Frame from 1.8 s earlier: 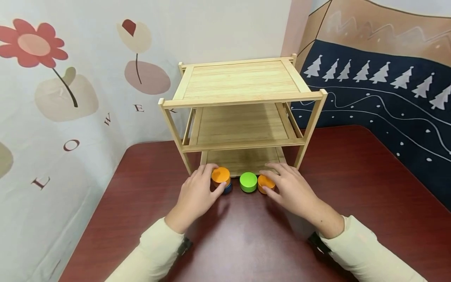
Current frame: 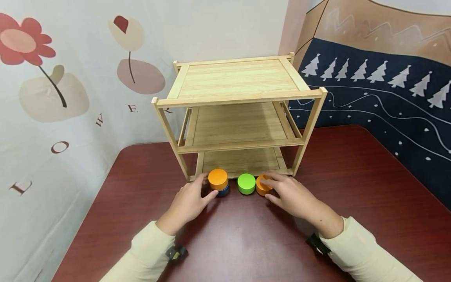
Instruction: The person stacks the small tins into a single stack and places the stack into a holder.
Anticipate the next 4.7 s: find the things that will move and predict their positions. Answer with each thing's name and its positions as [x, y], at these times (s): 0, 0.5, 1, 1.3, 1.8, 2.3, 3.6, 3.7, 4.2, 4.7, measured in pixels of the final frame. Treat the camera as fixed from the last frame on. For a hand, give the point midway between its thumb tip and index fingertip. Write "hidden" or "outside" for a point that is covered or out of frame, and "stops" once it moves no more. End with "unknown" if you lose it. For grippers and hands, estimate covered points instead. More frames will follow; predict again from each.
left hand: [207, 183] [208, 183] [209, 184] [209, 185] [211, 185] [210, 185] [212, 187] stops

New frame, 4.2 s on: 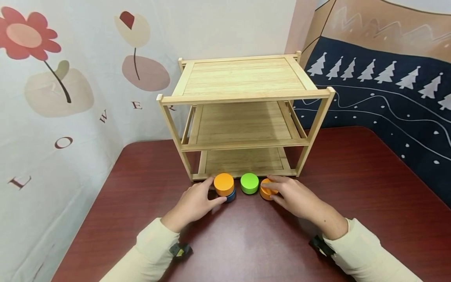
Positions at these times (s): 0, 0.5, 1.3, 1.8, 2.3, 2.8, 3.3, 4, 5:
dark blue round tin: [229, 197] [229, 197] [230, 198] [233, 200] [236, 204] stops
orange round tin: [224, 183] [225, 184] [225, 185] [229, 187] [231, 191] [230, 191] [228, 195] stops
orange round tin: [268, 189] [269, 190] [266, 191] [263, 189] [258, 188] [251, 183] [248, 181] [239, 180] [235, 179]
left hand: [215, 187] [216, 189] [218, 192] [220, 196] [223, 198] [218, 199] stops
right hand: [260, 191] [260, 192] [257, 194] [253, 192] [249, 192] [242, 188] [238, 186] [229, 187] [225, 187]

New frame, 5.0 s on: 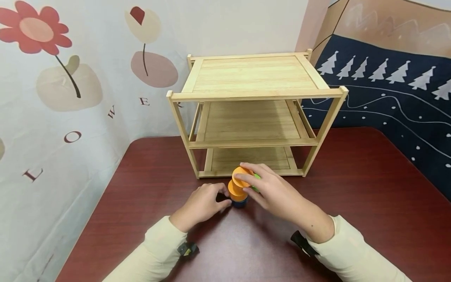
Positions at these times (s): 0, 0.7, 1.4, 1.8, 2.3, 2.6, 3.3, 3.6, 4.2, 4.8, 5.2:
right hand: [233, 184] [231, 184] [230, 185] [230, 186] [230, 185] [230, 185] [235, 179] [239, 176] [242, 174] stops

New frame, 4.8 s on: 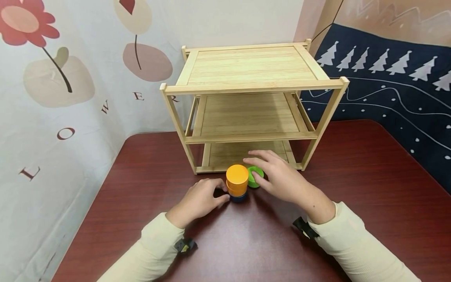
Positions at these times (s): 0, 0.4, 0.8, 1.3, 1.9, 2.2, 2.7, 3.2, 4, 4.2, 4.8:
right hand: [242, 168] [243, 168] [243, 169] [243, 172] [243, 175] [244, 178] [245, 179] stops

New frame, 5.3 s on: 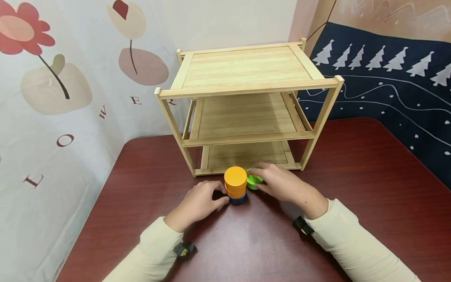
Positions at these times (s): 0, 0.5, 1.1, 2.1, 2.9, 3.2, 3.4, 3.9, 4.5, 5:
green round tin: [254, 179] [255, 176] [255, 174] [255, 173] [256, 173] stops

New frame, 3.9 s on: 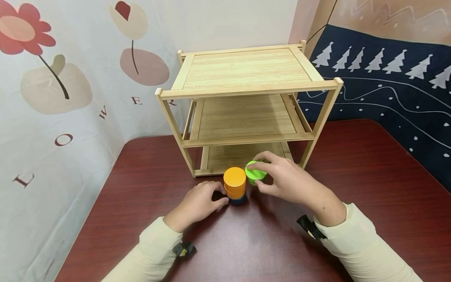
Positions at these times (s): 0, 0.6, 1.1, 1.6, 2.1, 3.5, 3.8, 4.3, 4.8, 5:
green round tin: [255, 172] [255, 172] [255, 171] [255, 168] [255, 167] [245, 166] [243, 166] [239, 169] [237, 170] [236, 170]
right hand: [247, 176] [247, 176] [247, 175] [247, 173] [246, 172] [237, 173] [235, 173] [232, 176] stops

